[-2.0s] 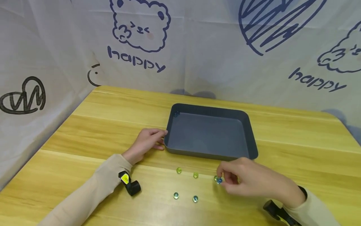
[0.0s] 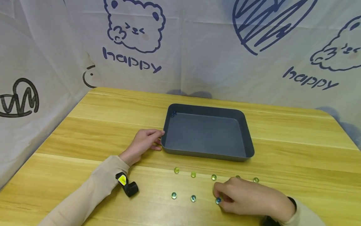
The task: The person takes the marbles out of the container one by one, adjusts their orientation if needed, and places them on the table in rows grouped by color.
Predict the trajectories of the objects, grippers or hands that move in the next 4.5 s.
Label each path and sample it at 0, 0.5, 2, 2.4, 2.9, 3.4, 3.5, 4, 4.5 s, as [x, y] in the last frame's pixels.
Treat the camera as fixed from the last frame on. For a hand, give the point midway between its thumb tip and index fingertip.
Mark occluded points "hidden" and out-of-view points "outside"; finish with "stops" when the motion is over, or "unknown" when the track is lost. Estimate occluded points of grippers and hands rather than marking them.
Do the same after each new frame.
blue glass marble: [218, 200] [218, 201] [217, 200] [217, 196] [217, 196] [215, 190] [215, 189] [214, 184] [214, 202]
green glass marble: [214, 177] [214, 177] [214, 177] [214, 177] [214, 177] [212, 176] [212, 175] [212, 162] [212, 162]
right hand: [215, 198] [214, 198] [215, 199] [217, 187] [210, 133] [214, 178] [213, 178] [214, 182] [216, 199]

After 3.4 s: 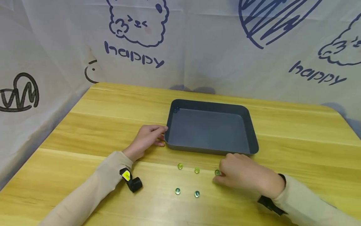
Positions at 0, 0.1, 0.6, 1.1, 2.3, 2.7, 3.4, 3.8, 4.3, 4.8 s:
blue glass marble: [220, 187] [220, 185] [218, 180] [219, 198] stops
green glass marble: [217, 173] [217, 172] [218, 158] stops
blue glass marble: [175, 111] [175, 111] [175, 111] [175, 111] [175, 111] [175, 111] [175, 111] [177, 111] [180, 110] [183, 110]
right hand: [219, 175] [218, 175] [218, 179] [220, 196] [225, 176] [210, 122] [175, 109] [173, 111] [176, 112] [181, 112]

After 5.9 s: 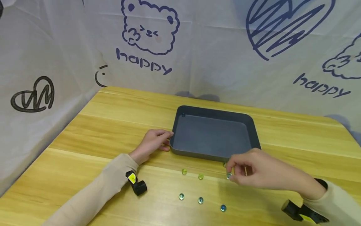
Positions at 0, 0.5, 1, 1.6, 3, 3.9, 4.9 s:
blue glass marble: [229, 176] [242, 208] [249, 212] stops
right hand: [225, 174] [238, 204] [244, 208] [246, 207] [246, 209] [247, 209] [249, 184]

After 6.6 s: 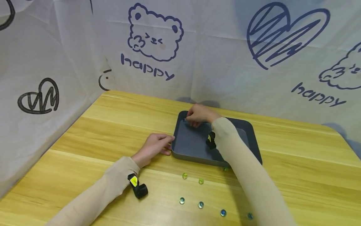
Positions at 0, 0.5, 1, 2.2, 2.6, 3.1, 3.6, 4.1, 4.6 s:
blue glass marble: [184, 120] hidden hidden [237, 151] [271, 187] [271, 209] [272, 218] [270, 219] [269, 218]
right hand: [185, 120] [182, 122] [186, 121] [233, 151] [266, 182] [267, 204] [269, 214] [266, 213] [266, 213]

